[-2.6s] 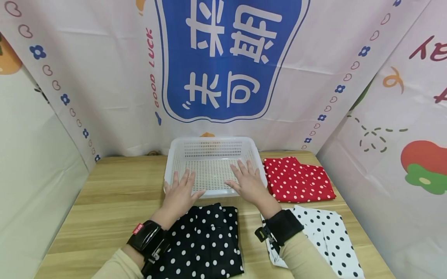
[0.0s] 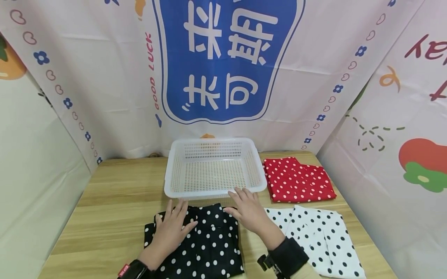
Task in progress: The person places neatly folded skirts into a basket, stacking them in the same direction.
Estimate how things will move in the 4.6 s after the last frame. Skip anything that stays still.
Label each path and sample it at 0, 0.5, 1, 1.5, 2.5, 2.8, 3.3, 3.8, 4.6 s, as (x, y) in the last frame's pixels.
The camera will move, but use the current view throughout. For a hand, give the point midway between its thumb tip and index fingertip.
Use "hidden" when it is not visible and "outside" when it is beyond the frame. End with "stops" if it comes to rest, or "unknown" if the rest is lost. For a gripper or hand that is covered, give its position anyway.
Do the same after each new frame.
black polka-dot skirt: (196, 242) (196, 242) (196, 242) (196, 242) (196, 242) (196, 242) (197, 240) (200, 240) (213, 238)
left hand: (186, 211) (182, 219) (179, 223) (172, 225) (155, 233) (152, 233) (157, 231) (158, 228) (170, 225)
right hand: (221, 200) (220, 202) (220, 206) (221, 210) (222, 218) (222, 220) (222, 218) (225, 217) (241, 211)

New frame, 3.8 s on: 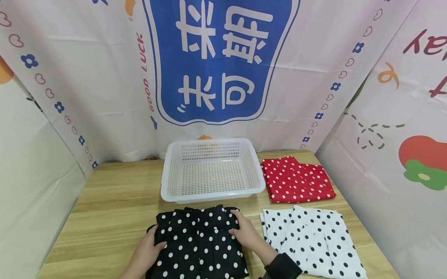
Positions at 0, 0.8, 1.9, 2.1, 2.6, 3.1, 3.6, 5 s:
black polka-dot skirt: (198, 244) (211, 242) (216, 233) (216, 230) (214, 221) (216, 208) (216, 199) (216, 177)
left hand: (156, 233) (167, 229) (169, 214) (169, 211) (169, 200) (171, 191) (172, 185) (177, 165)
right hand: (224, 219) (239, 213) (249, 201) (249, 199) (247, 190) (245, 182) (246, 174) (241, 163)

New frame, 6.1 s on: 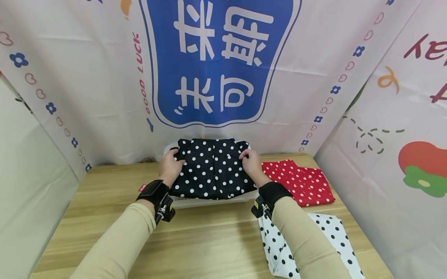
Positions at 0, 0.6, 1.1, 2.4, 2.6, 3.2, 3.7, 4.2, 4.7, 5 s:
left hand: (174, 155) (176, 159) (178, 165) (177, 166) (175, 164) (181, 172) (182, 177) (181, 186) (177, 192) (174, 199)
right hand: (236, 158) (234, 161) (233, 162) (235, 161) (236, 160) (235, 164) (236, 168) (240, 180) (244, 192) (247, 199)

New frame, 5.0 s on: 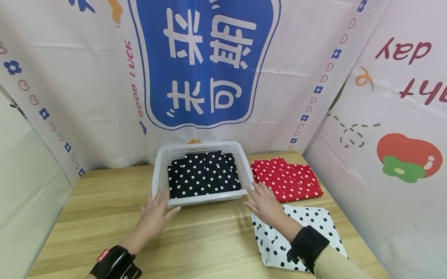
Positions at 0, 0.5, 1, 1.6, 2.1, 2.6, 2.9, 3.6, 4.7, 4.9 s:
white polka-dot skirt: (299, 237) (299, 237) (299, 237) (300, 237) (286, 237) (272, 236) (257, 235) (227, 236) (216, 236) (214, 237)
left hand: (168, 198) (166, 212) (170, 226) (169, 231) unknown
right hand: (239, 195) (245, 203) (253, 215) (266, 226) unknown

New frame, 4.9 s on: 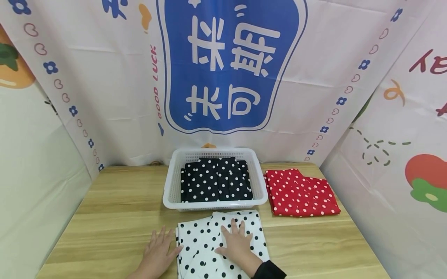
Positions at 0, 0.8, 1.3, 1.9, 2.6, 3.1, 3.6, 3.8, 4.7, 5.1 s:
white polka-dot skirt: (222, 245) (221, 246) (220, 246) (221, 252) (229, 244) (227, 230) (224, 216) (223, 212) (222, 196) (221, 190)
left hand: (172, 236) (173, 240) (174, 242) (170, 245) (170, 234) (169, 220) (168, 208) (170, 205) (173, 191) (173, 185)
right hand: (212, 238) (238, 220) (252, 232) (255, 237) (269, 225) (266, 211) (262, 200) (261, 197) (257, 182) (254, 175)

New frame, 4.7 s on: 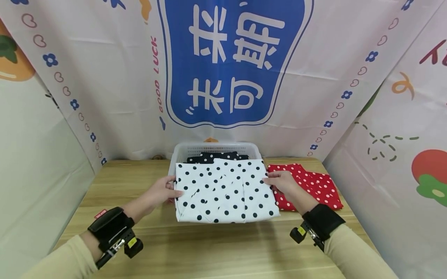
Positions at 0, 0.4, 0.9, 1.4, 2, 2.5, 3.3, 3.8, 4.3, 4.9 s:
white polka-dot skirt: (224, 191) (223, 184) (220, 172) (221, 169) (219, 174) stops
left hand: (175, 185) (175, 179) (176, 165) (179, 165) (180, 171) (175, 176) (179, 183) (186, 199) (185, 210) (185, 218)
right hand: (259, 177) (256, 170) (251, 162) (248, 160) (244, 167) (252, 164) (245, 174) (241, 187) (241, 199) (240, 211)

